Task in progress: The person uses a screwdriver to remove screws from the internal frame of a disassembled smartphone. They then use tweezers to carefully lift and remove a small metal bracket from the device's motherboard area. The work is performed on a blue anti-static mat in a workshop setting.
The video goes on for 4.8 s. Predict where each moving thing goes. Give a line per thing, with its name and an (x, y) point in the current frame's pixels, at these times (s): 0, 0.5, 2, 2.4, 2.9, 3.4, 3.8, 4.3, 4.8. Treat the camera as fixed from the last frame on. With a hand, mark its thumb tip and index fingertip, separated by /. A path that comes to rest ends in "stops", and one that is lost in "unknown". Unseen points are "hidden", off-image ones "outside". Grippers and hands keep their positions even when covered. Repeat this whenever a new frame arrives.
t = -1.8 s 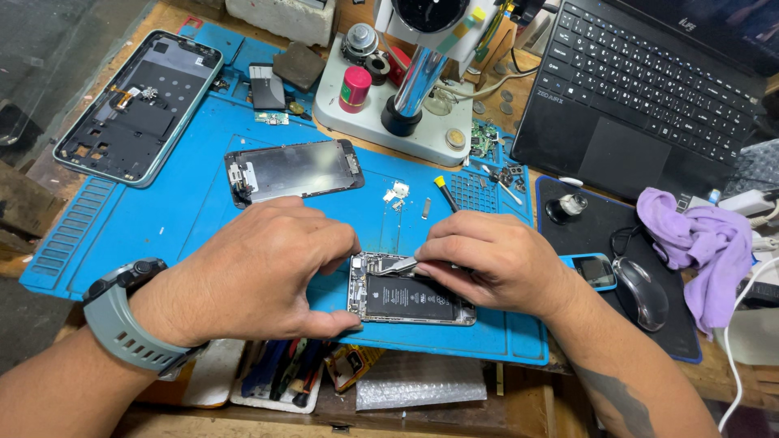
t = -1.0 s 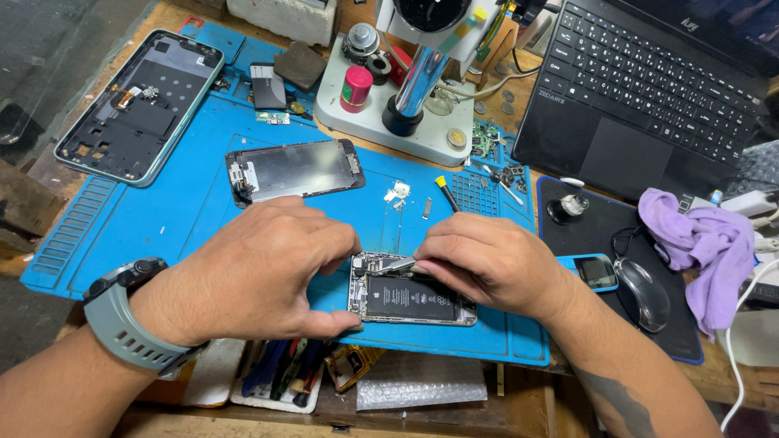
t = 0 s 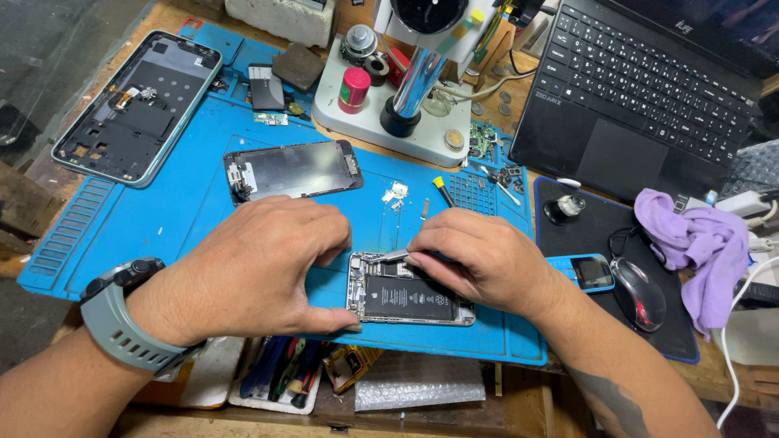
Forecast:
metal tweezers: (398, 254) (399, 252) (432, 194) (442, 192) (403, 252) (399, 253) (397, 253) (405, 255) (403, 256)
small metal bracket: (369, 257) (369, 257) (401, 192) (400, 192) hidden hidden hidden hidden hidden
right hand: (412, 263)/(416, 249) (415, 261)/(418, 245) (444, 206)/(450, 192) (452, 202)/(460, 189) (419, 258)/(421, 241) (413, 258)/(416, 243) (410, 261)/(414, 244) (420, 263)/(425, 247) (416, 263)/(421, 249)

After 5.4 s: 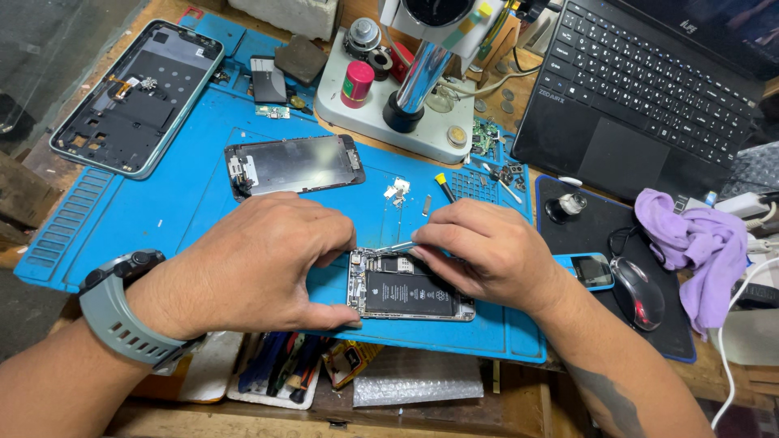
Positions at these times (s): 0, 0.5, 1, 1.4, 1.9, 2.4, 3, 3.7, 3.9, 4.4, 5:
metal tweezers: (402, 247) (400, 247) (404, 242) (399, 245) (437, 198) (436, 201) (398, 243) (393, 245) (393, 245) (392, 244) (407, 253)
right hand: (417, 253)/(421, 237) (415, 255)/(420, 237) (419, 250)/(423, 233) (414, 250)/(418, 234) (450, 207)/(456, 197) (447, 210)/(455, 199) (415, 250)/(419, 234) (408, 250)/(405, 240) (407, 250)/(404, 240) (406, 249)/(402, 238) (422, 260)/(426, 240)

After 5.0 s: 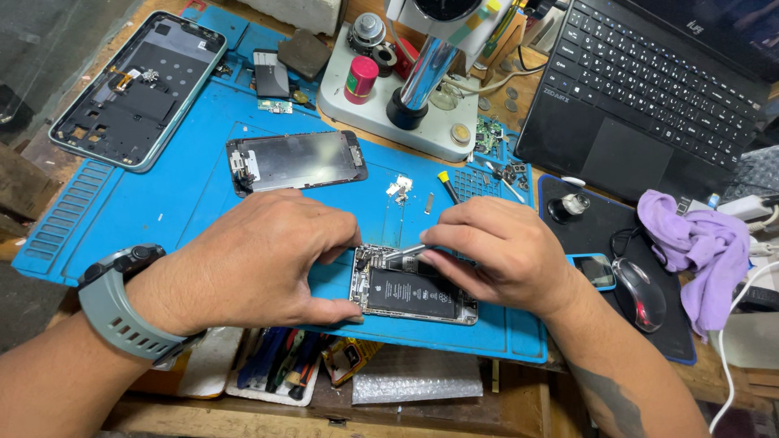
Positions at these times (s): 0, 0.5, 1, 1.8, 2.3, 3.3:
metal tweezers: (410, 251) (402, 259) (420, 229) (442, 196) (427, 237) (405, 255)
small dark camera module: (364, 255) (364, 256) (379, 229) (400, 191) stops
left hand: (352, 315)/(341, 254) (352, 315)/(337, 256) (351, 318)/(344, 256) (363, 317)/(368, 238) (357, 319)/(357, 247) (354, 317)/(350, 249)
right hand: (425, 257)/(429, 237) (416, 265)/(418, 248) (435, 236)/(443, 223) (452, 204)/(461, 191) (439, 239)/(447, 225) (418, 263)/(425, 248)

